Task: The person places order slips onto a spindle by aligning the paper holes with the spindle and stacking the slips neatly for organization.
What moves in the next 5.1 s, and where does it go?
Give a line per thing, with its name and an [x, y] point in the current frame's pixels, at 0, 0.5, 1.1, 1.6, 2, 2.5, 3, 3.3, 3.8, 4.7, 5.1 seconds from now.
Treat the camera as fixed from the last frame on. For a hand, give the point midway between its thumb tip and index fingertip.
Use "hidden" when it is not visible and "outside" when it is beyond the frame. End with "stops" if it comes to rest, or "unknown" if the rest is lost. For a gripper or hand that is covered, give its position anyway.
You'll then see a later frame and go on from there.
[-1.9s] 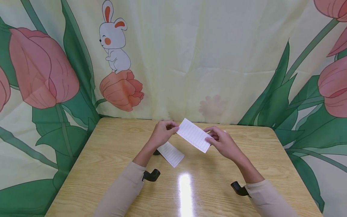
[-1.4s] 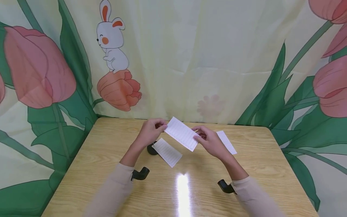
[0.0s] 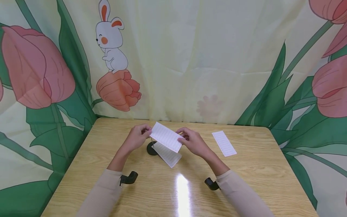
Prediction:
white lined order slip: [167, 137] [167, 138] [167, 139] [167, 142] [167, 145] [166, 149] [166, 151] stops
left hand: [153, 133] [153, 133] [153, 133] [154, 136] [155, 139] [155, 142] [155, 144] [156, 145] [156, 145] [154, 146] [155, 147]
right hand: [178, 137] [179, 138] [178, 140] [178, 144] [178, 148] [178, 152] [178, 154] [178, 155] [179, 154] [201, 147] [216, 146]

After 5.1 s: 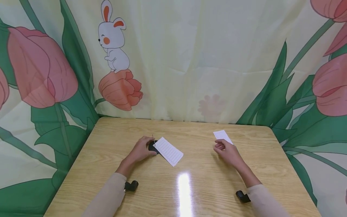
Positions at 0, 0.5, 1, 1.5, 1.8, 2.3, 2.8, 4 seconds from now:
white lined order slip: [223, 137] [225, 142] [225, 142] [224, 142] [224, 141] [225, 142] [225, 141] [203, 128]
left hand: [157, 146] [157, 147] [157, 147] [158, 147] [157, 148] [157, 147] [158, 145] [164, 123]
right hand: [217, 145] [233, 146] [235, 149] [234, 149] [234, 149] [235, 149] [235, 147] [215, 132]

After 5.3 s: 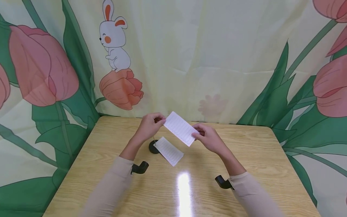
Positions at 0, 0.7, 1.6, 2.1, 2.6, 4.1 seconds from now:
white lined order slip: [181, 128] [170, 133] [169, 137] [169, 138] [169, 140] [169, 151]
left hand: [167, 121] [156, 127] [155, 132] [155, 132] [155, 134] [157, 143]
right hand: [193, 133] [182, 137] [181, 140] [181, 141] [180, 143] [181, 154]

